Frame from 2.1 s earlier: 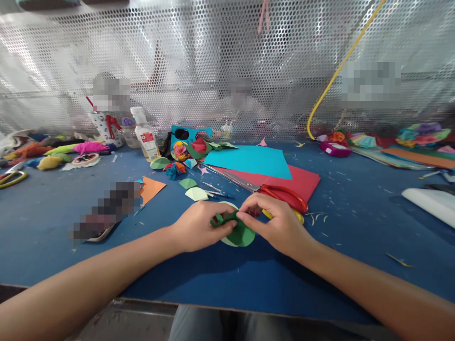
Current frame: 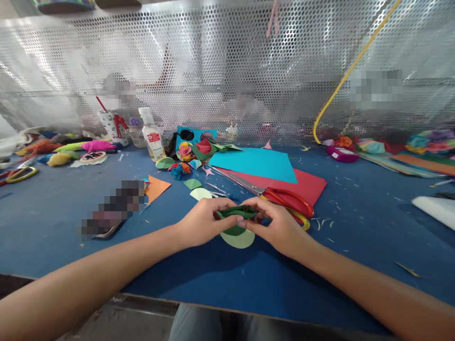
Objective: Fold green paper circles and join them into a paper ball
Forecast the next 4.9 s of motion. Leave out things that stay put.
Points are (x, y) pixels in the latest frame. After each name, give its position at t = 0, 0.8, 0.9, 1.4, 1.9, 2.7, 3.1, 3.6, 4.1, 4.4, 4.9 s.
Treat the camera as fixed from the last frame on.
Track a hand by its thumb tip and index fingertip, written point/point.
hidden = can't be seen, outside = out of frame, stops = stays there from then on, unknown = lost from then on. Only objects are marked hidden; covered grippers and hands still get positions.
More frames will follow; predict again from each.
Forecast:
dark green folded paper circle: (237, 213) (243, 206) (243, 205) (243, 205) (243, 205) (236, 213) (232, 212) (235, 209) (235, 201) (236, 204) (240, 207)
left hand: (243, 218)/(243, 218) (243, 217)/(239, 222) (242, 216)/(238, 222) (243, 214)/(238, 218) (242, 211)/(240, 205) (243, 215)/(242, 207) (242, 219)/(244, 211) (242, 216)/(243, 209) (238, 206)/(237, 196) (240, 212)/(246, 203) (240, 215)/(247, 201)
right hand: (240, 220)/(239, 211) (259, 210)/(259, 193) (253, 211)/(252, 195) (248, 210)/(253, 196) (247, 213)/(257, 202) (244, 224)/(238, 211) (247, 215)/(245, 203) (248, 214)/(248, 200) (253, 209)/(253, 198) (250, 213)/(247, 200) (249, 217)/(243, 203)

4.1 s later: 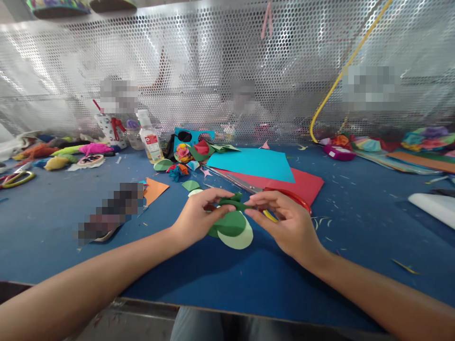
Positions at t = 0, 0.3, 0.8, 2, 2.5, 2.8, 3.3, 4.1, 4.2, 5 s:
dark green folded paper circle: (232, 203) (233, 205) (237, 208) (240, 210) (237, 208) (238, 213) (236, 219) (234, 217) (235, 217) (237, 213)
left hand: (234, 207)/(234, 197) (237, 213)/(242, 204) (237, 217)/(243, 202) (235, 220)/(242, 202) (233, 217)/(242, 196) (236, 219)/(245, 203) (235, 214)/(243, 210) (233, 209)/(236, 207) (235, 212)/(239, 210) (242, 221)/(245, 214)
right hand: (249, 210)/(250, 199) (246, 214)/(243, 201) (246, 219)/(239, 204) (247, 202)/(252, 207) (247, 210)/(248, 210) (249, 213)/(241, 210) (245, 215)/(247, 203) (240, 220)/(235, 211) (239, 220)/(237, 214) (240, 218)/(249, 219)

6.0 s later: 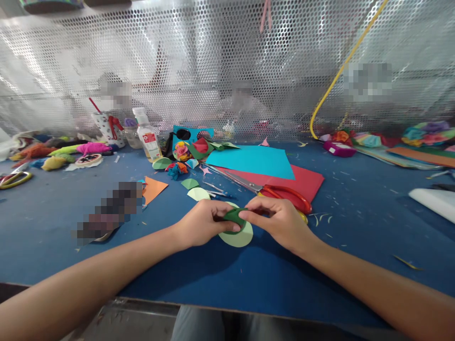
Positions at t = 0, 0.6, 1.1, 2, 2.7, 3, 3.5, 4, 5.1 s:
dark green folded paper circle: (234, 217) (234, 218) (234, 219) (232, 222) (239, 216) (240, 208) (231, 215) (233, 214) (240, 200)
right hand: (240, 212)/(243, 215) (242, 215)/(245, 221) (244, 215)/(250, 225) (241, 221)/(248, 230) (246, 206)/(250, 212) (248, 201)/(254, 209) (240, 215)/(242, 218) (241, 212)/(246, 218) (248, 198)/(254, 207)

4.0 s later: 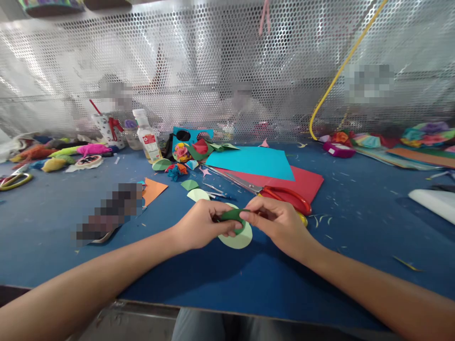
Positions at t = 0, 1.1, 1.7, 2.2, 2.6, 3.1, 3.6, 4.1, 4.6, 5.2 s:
dark green folded paper circle: (233, 216) (239, 202) (236, 213) (235, 214) (233, 210) (233, 216) (235, 210) (234, 209) (227, 217) (234, 206)
left hand: (241, 226)/(241, 229) (234, 203)/(234, 212) (238, 208)/(243, 214) (235, 204)/(240, 209) (238, 217)/(241, 216) (234, 204)/(233, 198) (237, 211)/(238, 207) (228, 205)/(231, 204) (222, 191)/(219, 189) (229, 199)/(229, 192)
right hand: (241, 214)/(246, 219) (248, 200)/(254, 209) (242, 206)/(241, 211) (244, 212)/(239, 206) (240, 215)/(238, 207) (237, 223)/(239, 216) (244, 212)/(242, 212) (241, 210)/(244, 214) (239, 229)/(253, 238) (240, 214)/(250, 224)

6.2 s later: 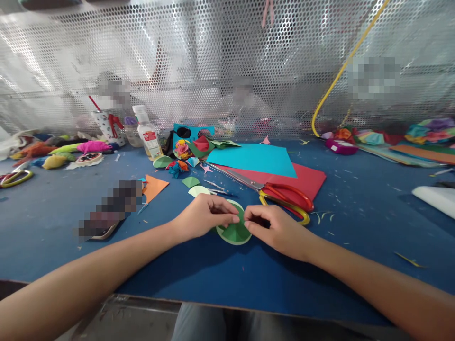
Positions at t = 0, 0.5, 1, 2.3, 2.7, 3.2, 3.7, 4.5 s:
dark green folded paper circle: (235, 224) (237, 234) (239, 235) (237, 236) (237, 237) (238, 237) (235, 233) (236, 229)
left hand: (239, 218)/(239, 218) (237, 230)/(238, 232) (238, 255)/(233, 241) (235, 234)/(233, 235) (235, 235)/(232, 237) (235, 233)/(233, 235) (236, 226)/(235, 227) (240, 222)/(239, 224)
right hand: (246, 221)/(252, 229) (242, 227)/(239, 228) (239, 228)/(238, 229) (241, 230)/(237, 232) (242, 230)/(238, 233) (244, 228)/(241, 228) (245, 222)/(244, 226) (245, 218)/(244, 220)

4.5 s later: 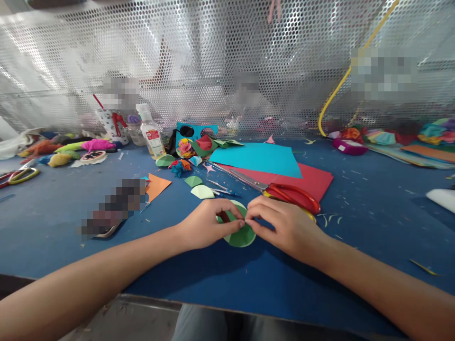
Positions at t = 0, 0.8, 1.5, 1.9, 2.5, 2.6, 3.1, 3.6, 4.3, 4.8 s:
dark green folded paper circle: (240, 230) (240, 224) (240, 221) (238, 221) (239, 224) (238, 224) (239, 227) (239, 228) (241, 233) (233, 237)
right hand: (250, 219)/(248, 221) (255, 215)/(250, 215) (247, 216)/(246, 220) (247, 217)/(244, 221) (248, 220)/(247, 225) (247, 219)/(247, 221) (248, 217)/(249, 221) (248, 217)/(248, 222) (248, 219)/(248, 226) (246, 227)/(251, 235)

